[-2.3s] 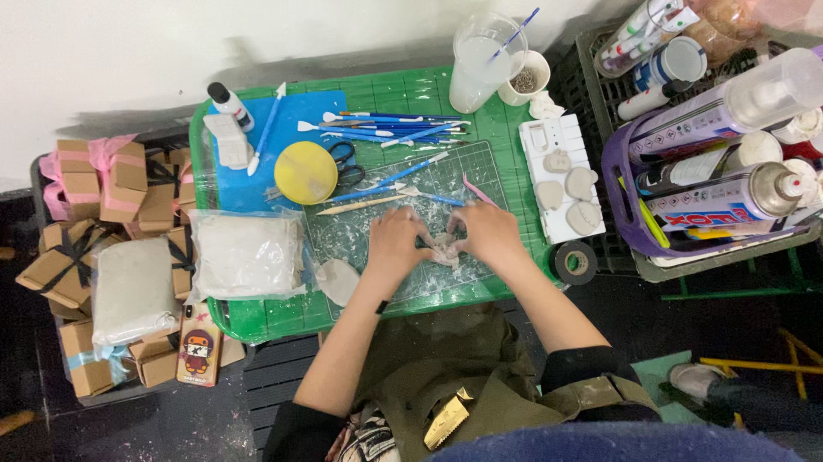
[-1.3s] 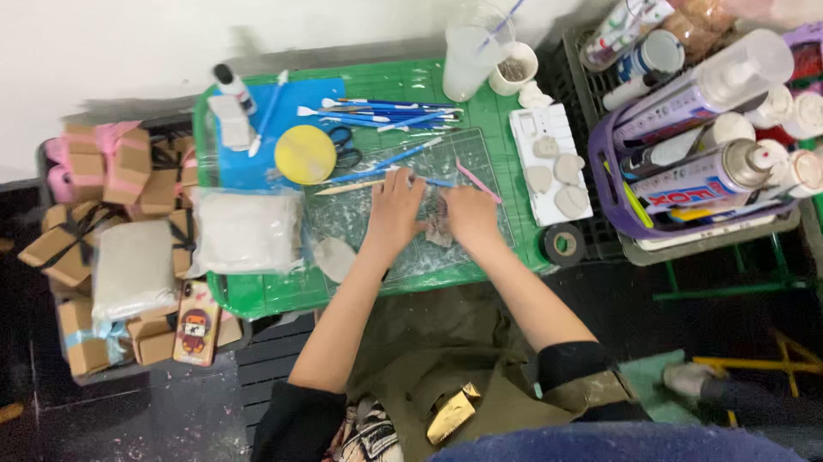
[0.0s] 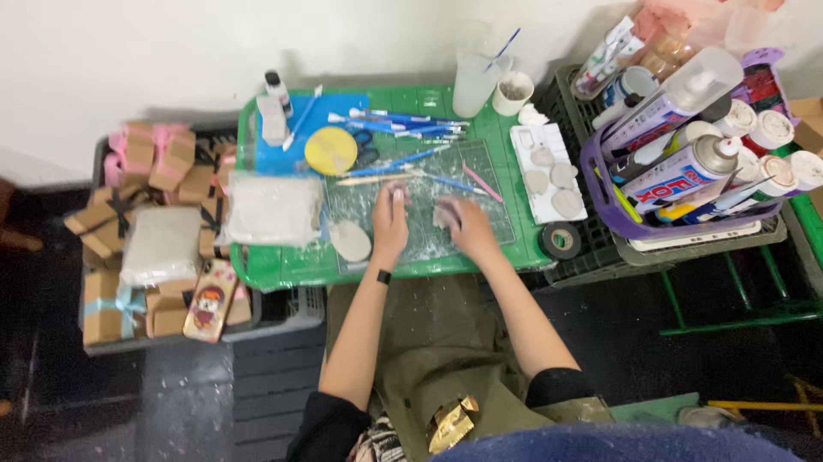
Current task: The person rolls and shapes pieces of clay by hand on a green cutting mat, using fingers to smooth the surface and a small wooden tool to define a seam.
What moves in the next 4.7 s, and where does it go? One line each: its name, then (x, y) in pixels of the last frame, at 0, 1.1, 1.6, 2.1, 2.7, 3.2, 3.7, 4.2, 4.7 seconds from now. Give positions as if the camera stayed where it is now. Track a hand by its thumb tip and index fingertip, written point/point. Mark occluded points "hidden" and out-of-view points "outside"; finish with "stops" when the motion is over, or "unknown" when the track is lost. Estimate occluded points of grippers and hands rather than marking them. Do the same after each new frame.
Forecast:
small grey clay lump: (445, 216) (452, 209) (447, 213) (444, 216) (451, 214) (444, 219) (450, 206) (469, 197) (460, 207)
left hand: (398, 192)/(404, 186) (402, 186)/(410, 180) (409, 189)/(412, 181) (405, 190)/(410, 183) (404, 194)/(405, 187) (406, 193)/(406, 185) (412, 196)/(411, 188) stops
right hand: (449, 219)/(441, 201) (452, 211)/(452, 189) (451, 218)/(449, 203) (444, 222)/(438, 202) (442, 217)/(449, 206) (436, 223)/(445, 211) (442, 214)/(448, 197) (469, 201)/(473, 185) (457, 205)/(453, 201)

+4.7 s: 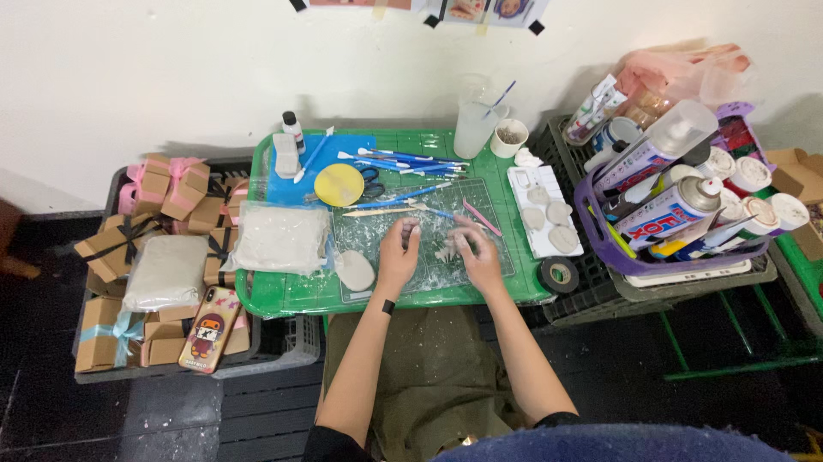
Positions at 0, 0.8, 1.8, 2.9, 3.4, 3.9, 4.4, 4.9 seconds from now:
small grey clay lump: (459, 240) (447, 250) (462, 244) (453, 253) (480, 232) (446, 249) (449, 237) (449, 237)
left hand: (417, 230)/(416, 224) (412, 238)/(410, 214) (411, 241)/(414, 219) (406, 232)/(403, 210) stops
right hand: (456, 238)/(452, 234) (435, 258)/(448, 238) (454, 250)/(460, 234) (454, 259)/(447, 247) (477, 232)/(475, 219) (442, 257)/(445, 241) (475, 239)/(481, 226) (457, 260)/(457, 235)

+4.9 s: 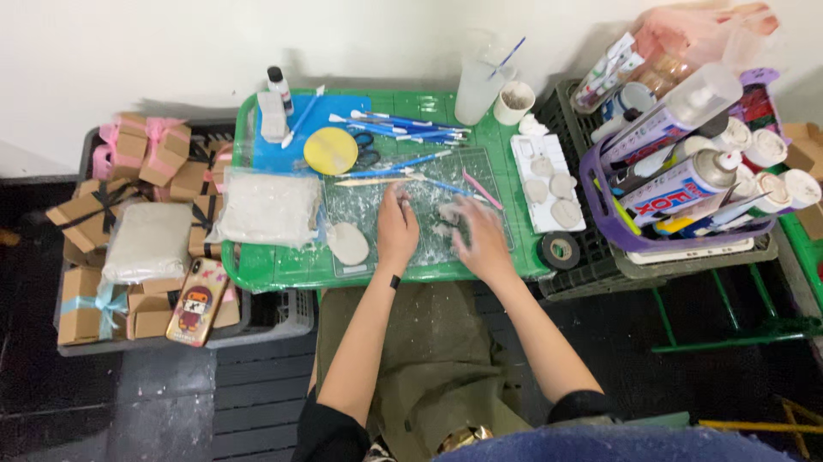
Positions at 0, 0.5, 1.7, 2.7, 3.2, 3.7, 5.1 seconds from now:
blue sculpting tool with white tips: (442, 185) (442, 185) (474, 241) (481, 229) (468, 252) (460, 231) (470, 227)
left hand: (405, 203)/(401, 181) (407, 202)/(404, 184) (425, 218)/(444, 196) (430, 223)/(439, 193) (425, 216)/(436, 192) stops
right hand: (456, 233)/(456, 207) (460, 198)/(460, 184) (484, 246)/(475, 239) (493, 239)/(488, 227) (473, 253)/(466, 245) (465, 238)/(462, 228) (477, 233)/(470, 226)

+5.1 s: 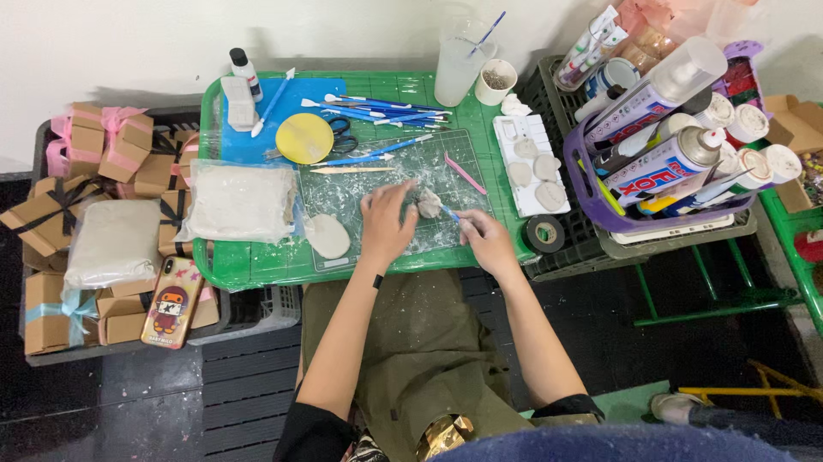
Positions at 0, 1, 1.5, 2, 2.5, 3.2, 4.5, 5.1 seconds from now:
small grey clay lump: (428, 207) (428, 207) (428, 207) (428, 207) (430, 207) (437, 197) (412, 196) (423, 190)
blue sculpting tool with white tips: (455, 217) (450, 221) (428, 228) (387, 213) (372, 200) (343, 201) stops
left hand: (414, 209)/(414, 179) (437, 223)/(432, 197) (410, 214)/(420, 207) (357, 196)/(358, 189) (389, 201)/(390, 194) (410, 219)/(420, 189) (375, 218)/(378, 206) (361, 229)/(361, 207)
right hand: (462, 223)/(455, 216) (463, 229)/(454, 223) (442, 235)/(437, 237) (405, 232)/(399, 216) (425, 220)/(427, 191) (429, 213)/(436, 183) (415, 194)/(412, 186) (422, 187)/(419, 179)

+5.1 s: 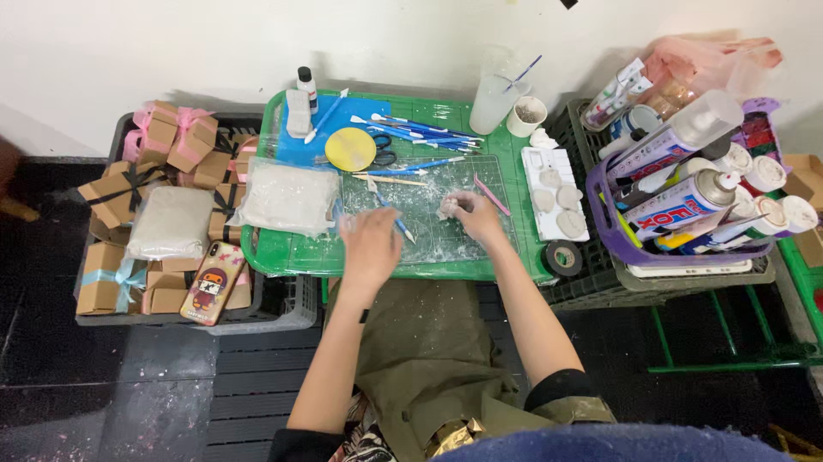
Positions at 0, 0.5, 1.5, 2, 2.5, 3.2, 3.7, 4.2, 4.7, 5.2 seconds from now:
small grey clay lump: (450, 207) (467, 228) (442, 225) (442, 226) (446, 228) (450, 213) (464, 216) (461, 216) stops
left hand: (391, 234)/(394, 213) (423, 246)/(429, 224) (414, 242)/(416, 220) (413, 243)/(414, 220) (394, 241)/(409, 218) (406, 243)/(416, 223) (461, 236)/(455, 199) (459, 231)/(459, 204) (412, 231)/(416, 199) (321, 214)/(300, 184)
right hand: (449, 205)/(446, 198) (461, 234)/(467, 225) (434, 230)/(441, 224) (440, 230)/(441, 218) (437, 239)/(436, 227) (444, 215)/(445, 203) (491, 219)/(489, 204) (469, 225)/(472, 209) (456, 214)/(448, 210) (426, 220)/(427, 199)

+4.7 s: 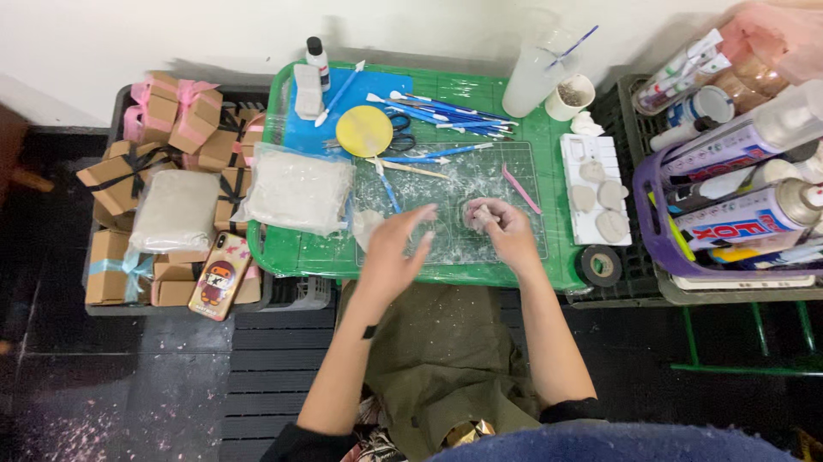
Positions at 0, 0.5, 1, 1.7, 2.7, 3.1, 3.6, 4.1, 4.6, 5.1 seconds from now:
blue sculpting tool with white tips: (388, 189) (388, 189) (388, 189) (367, 203) (349, 201) (353, 212) (493, 196) (517, 224) (515, 186) (428, 178)
left hand: (429, 240)/(434, 206) (328, 217)/(303, 186) (301, 210)/(282, 185) (306, 211)/(291, 195) (306, 210)/(293, 197) (304, 211)/(291, 197) (417, 228)/(413, 205) (483, 217)/(478, 200) (482, 223)/(478, 206) (477, 222)/(476, 204)
right hand: (479, 213)/(470, 207) (445, 222)/(447, 198) (408, 211)/(416, 187) (375, 206)/(362, 200) (354, 214)/(345, 213) (354, 230)/(348, 232) (478, 197)/(477, 189) (500, 219)/(500, 215) (513, 188)/(508, 178) (485, 185)/(482, 171)

